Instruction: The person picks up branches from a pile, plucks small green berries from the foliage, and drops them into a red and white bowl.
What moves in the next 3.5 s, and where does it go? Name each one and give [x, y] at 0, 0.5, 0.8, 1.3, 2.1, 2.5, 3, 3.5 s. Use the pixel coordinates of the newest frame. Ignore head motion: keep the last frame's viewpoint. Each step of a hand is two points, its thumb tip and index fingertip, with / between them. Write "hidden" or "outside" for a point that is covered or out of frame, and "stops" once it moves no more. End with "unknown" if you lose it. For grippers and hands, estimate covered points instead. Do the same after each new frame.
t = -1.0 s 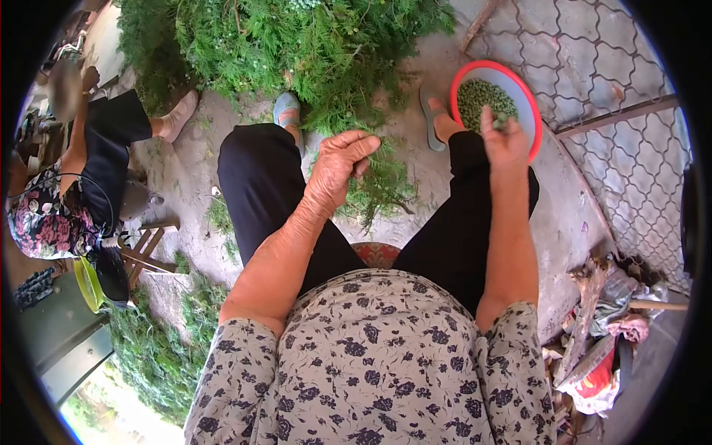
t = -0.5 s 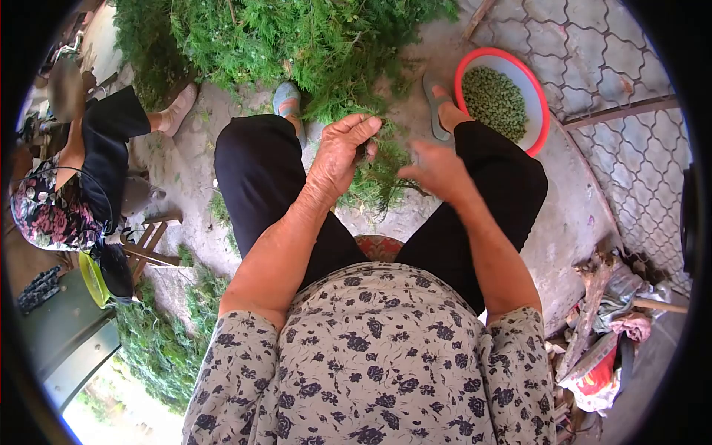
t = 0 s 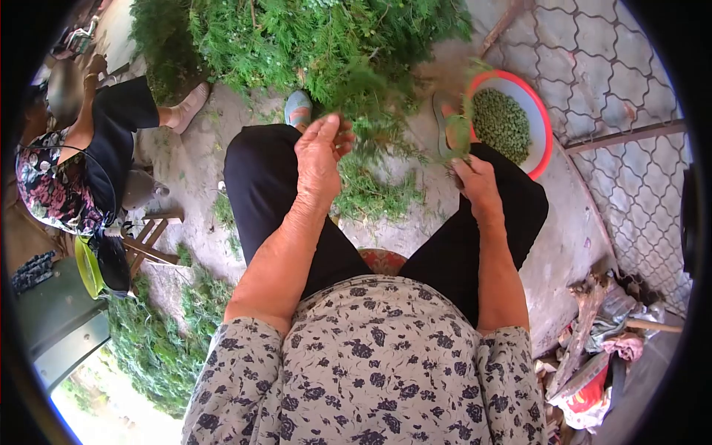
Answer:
leafy green cypress branch: [395, 125] [372, 84] [342, 102] [360, 122] [380, 125] [388, 136] [404, 135] [345, 119]
left hand: [334, 120]/[342, 118] [370, 120]/[367, 105] [350, 113]/[346, 89] [355, 150]/[355, 137] [367, 169]/[371, 159] [365, 170]/[380, 147] [370, 164]/[393, 129] [336, 161]/[324, 131]
right hand: [452, 162]/[449, 170] [446, 170]/[439, 168] [412, 192]/[409, 191] [426, 176]/[424, 166] [391, 154]/[383, 128] [411, 155]/[404, 135] [437, 152]/[437, 141] [551, 125]/[561, 111]

